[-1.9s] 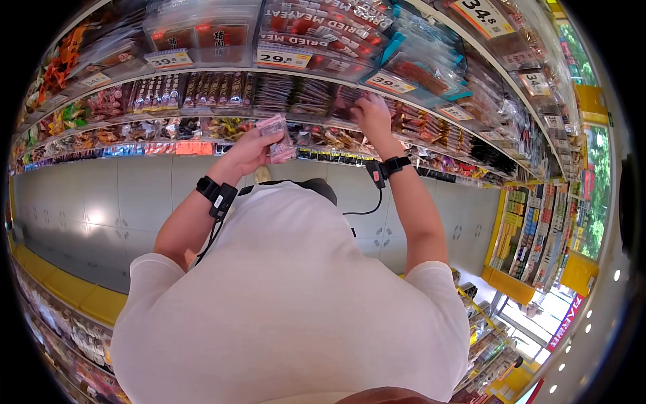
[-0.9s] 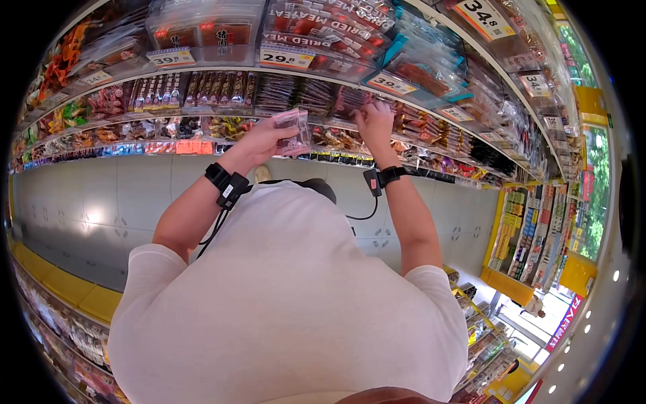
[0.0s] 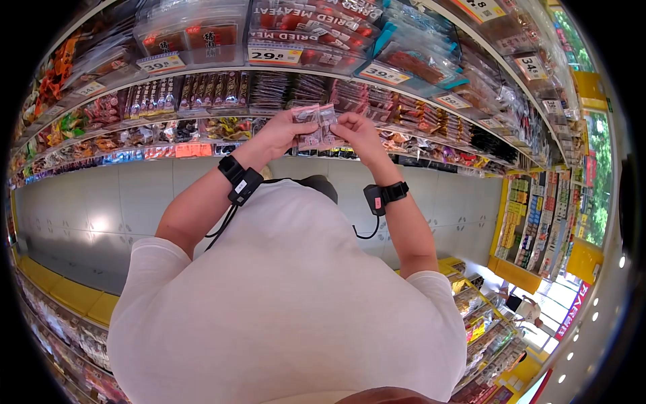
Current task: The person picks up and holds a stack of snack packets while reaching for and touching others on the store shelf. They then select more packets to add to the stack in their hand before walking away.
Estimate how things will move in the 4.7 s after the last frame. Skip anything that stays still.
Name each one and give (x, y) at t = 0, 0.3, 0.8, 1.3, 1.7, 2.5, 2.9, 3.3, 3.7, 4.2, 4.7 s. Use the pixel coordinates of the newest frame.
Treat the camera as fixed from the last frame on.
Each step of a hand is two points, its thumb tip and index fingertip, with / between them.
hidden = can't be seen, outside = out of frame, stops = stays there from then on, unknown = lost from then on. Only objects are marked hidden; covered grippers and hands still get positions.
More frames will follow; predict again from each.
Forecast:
pink snack packets: (307, 128) (305, 129) (283, 134) (274, 137) (278, 136) (327, 130) (332, 135) (349, 114) (347, 97) (352, 98) hidden
pink snack packet: (328, 125) (330, 127) (352, 103) (346, 98) (348, 100) hidden hidden hidden hidden hidden hidden
left hand: (316, 125)/(322, 110) (314, 127)/(318, 112) (285, 126)/(291, 118) (275, 129)/(280, 122) (277, 128)/(284, 120) (325, 127)/(328, 123) (330, 122)/(334, 127) (291, 116)/(298, 118) (235, 135)/(238, 136) (227, 142)/(230, 143) (235, 140)/(239, 140)
right hand: (332, 127)/(333, 126) (336, 127)/(337, 128) (362, 110)/(365, 106) (348, 105)/(353, 101) (350, 105)/(357, 103) (339, 134)/(339, 133) (340, 139)/(341, 137) (357, 121)/(361, 117) (355, 107)/(359, 105) (349, 108)/(354, 101) (348, 109)/(353, 104)

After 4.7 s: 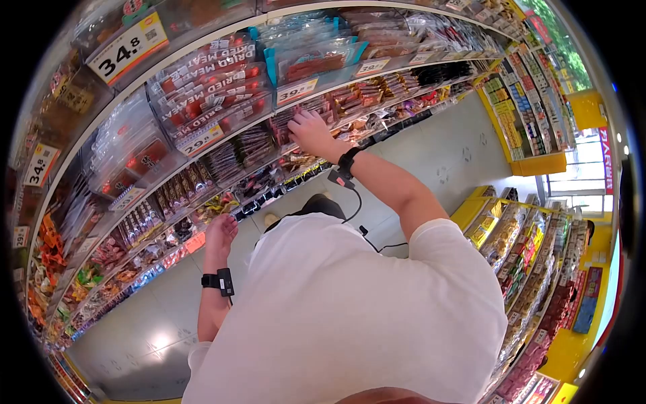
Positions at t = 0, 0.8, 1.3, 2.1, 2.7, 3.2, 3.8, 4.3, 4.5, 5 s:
stack of orange-edged red snack packets: hidden (349, 99) (349, 99) (354, 100) (356, 140) (337, 165) (326, 193) (339, 165) (351, 147) (363, 142)
left hand: (223, 217)/(226, 215) (250, 195)/(252, 194) (274, 196)/(276, 194) (304, 208)/(306, 204) (356, 129)/(357, 125) (330, 157)/(337, 150) (315, 192)/(323, 177) (327, 161)/(336, 149) (342, 141)/(351, 131) (360, 127)/(366, 123)
right hand: (292, 136)/(293, 128) (357, 112)/(356, 90) (355, 112)/(343, 88) (369, 108)/(361, 88) (368, 138)/(357, 122) (366, 109)/(364, 87) (355, 101)/(349, 83) (367, 114)/(363, 105) (378, 126)/(371, 124) (379, 129)/(374, 132)

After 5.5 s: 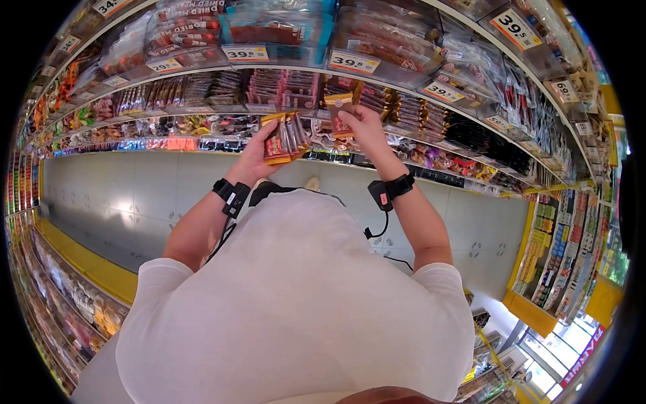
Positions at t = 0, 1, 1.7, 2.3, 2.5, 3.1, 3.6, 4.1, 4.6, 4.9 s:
stack of orange-edged red snack packets: (285, 137) (244, 157) (244, 155) (288, 132) (299, 129) (307, 136) (274, 145) (256, 153) stops
orange-edged red snack packet: (340, 114) (341, 91) (338, 89) hidden hidden hidden hidden hidden hidden hidden
orange-edged red snack packet: hidden hidden hidden hidden hidden (334, 128) (345, 116) (337, 87) stops
left hand: (274, 118)/(296, 119) (229, 143)/(251, 138) (227, 140)/(252, 135) (275, 113)/(296, 114) (290, 109)/(308, 111) (301, 112)/(321, 117) (264, 125)/(284, 128) (240, 134)/(261, 134) (231, 139)/(252, 138) (237, 134)/(256, 134)
right hand: (340, 114)/(340, 114) (344, 83)/(344, 75) (340, 82)/(347, 76) (325, 115)/(324, 114) (328, 118)/(323, 120) (331, 129)/(331, 129) (346, 118)/(350, 114) (341, 86)/(344, 83) (339, 87)/(342, 80) (342, 87)/(346, 85)

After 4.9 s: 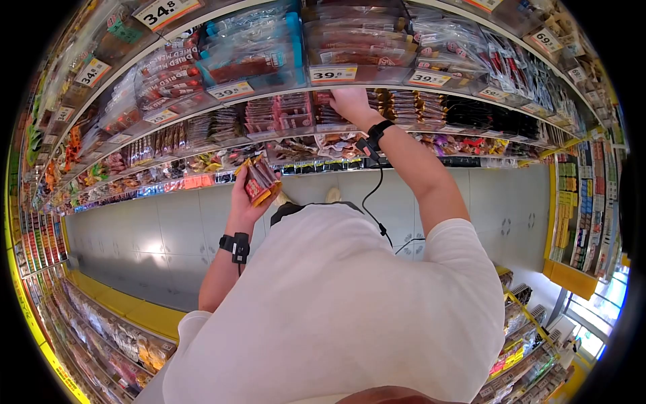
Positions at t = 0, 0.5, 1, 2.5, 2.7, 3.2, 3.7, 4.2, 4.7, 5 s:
stack of orange-edged red snack packets: (259, 181) (272, 169) (309, 152) (281, 169) (273, 177) (255, 193) (255, 191) (261, 186) (286, 161) (303, 152)
orange-edged red snack packet: hidden hidden hidden (356, 121) (342, 107) (324, 100) (321, 100) hidden hidden hidden
left hand: (243, 167)/(261, 162) (258, 152)/(277, 150) (295, 130)/(313, 133) (273, 153)/(284, 155) (264, 160)/(276, 161) (243, 179)/(256, 178) (243, 177)/(255, 177) (249, 172)/(261, 171) (277, 148)/(288, 144) (294, 138)/(306, 133)
right hand: (333, 98)/(336, 95) (333, 101)/(339, 95) (323, 142)/(327, 148) (360, 128)/(364, 122) (348, 115)/(351, 108) (329, 102)/(332, 98) (331, 97)/(326, 92) (337, 100)/(340, 93) (339, 124)/(341, 118) (335, 136)/(334, 135)

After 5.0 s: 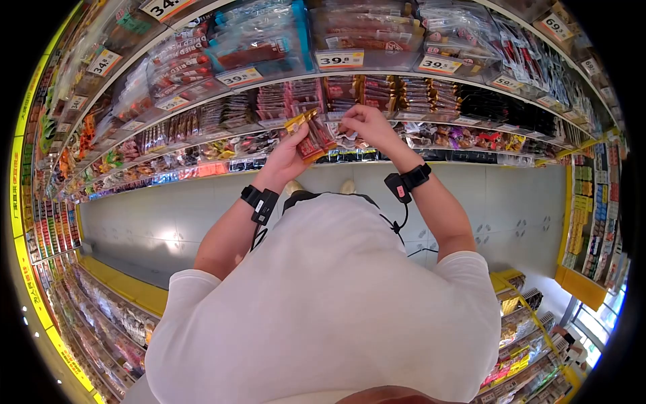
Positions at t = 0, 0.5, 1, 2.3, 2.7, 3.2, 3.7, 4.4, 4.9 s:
stack of orange-edged red snack packets: (311, 136) (323, 136) (316, 141) (271, 170) (269, 172) (277, 166) (301, 146) (325, 141) (316, 146)
orange-edged red snack packet: hidden hidden (344, 123) (338, 89) (335, 89) hidden hidden hidden hidden
left hand: (302, 123)/(314, 118) (321, 123)/(333, 120) (318, 126)/(328, 125) (264, 157)/(273, 155) (262, 160)/(272, 158) (269, 153)/(279, 152) (297, 135)/(307, 129) (327, 131)/(333, 124) (315, 134)/(321, 134)
right hand: (344, 122)/(343, 121) (337, 136)/(337, 129) (346, 124)/(350, 122) (343, 93)/(343, 88) (343, 94)/(342, 82) (342, 96)/(346, 83) (353, 114)/(357, 110) (343, 139)/(345, 135) (353, 135)/(356, 135)

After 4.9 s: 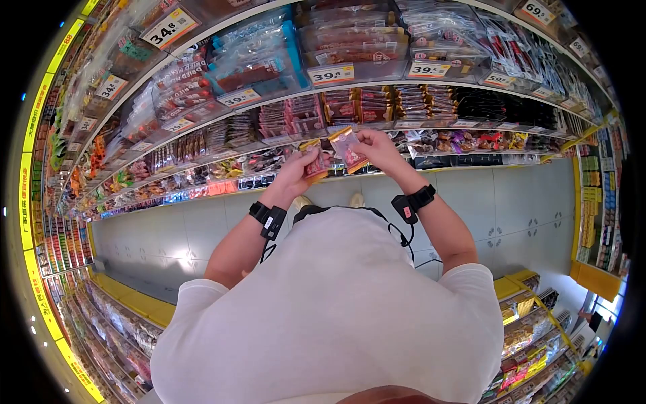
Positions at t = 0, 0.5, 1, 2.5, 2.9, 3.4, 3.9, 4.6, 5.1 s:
stack of orange-edged red snack packets: (316, 161) (296, 175) (285, 184) (339, 141) (349, 143) (347, 111) (339, 111) hidden hidden
orange-edged red snack packet: (348, 149) (350, 115) (336, 105) hidden hidden hidden hidden hidden hidden
left hand: (315, 148)/(320, 148) (292, 163)/(300, 160) (278, 173)/(286, 170) (334, 137)/(337, 132) (338, 135)/(340, 137) (288, 162)/(288, 162) (266, 193)/(267, 192) (266, 202)/(268, 202) (268, 212)/(267, 211)
right hand: (351, 147)/(355, 147) (357, 121)/(360, 115) (342, 114)/(342, 106) (345, 149)/(347, 146) (357, 147)/(360, 143) (356, 115)/(358, 108) (345, 118)/(344, 109) (346, 114)/(348, 109) (398, 141)/(399, 138)

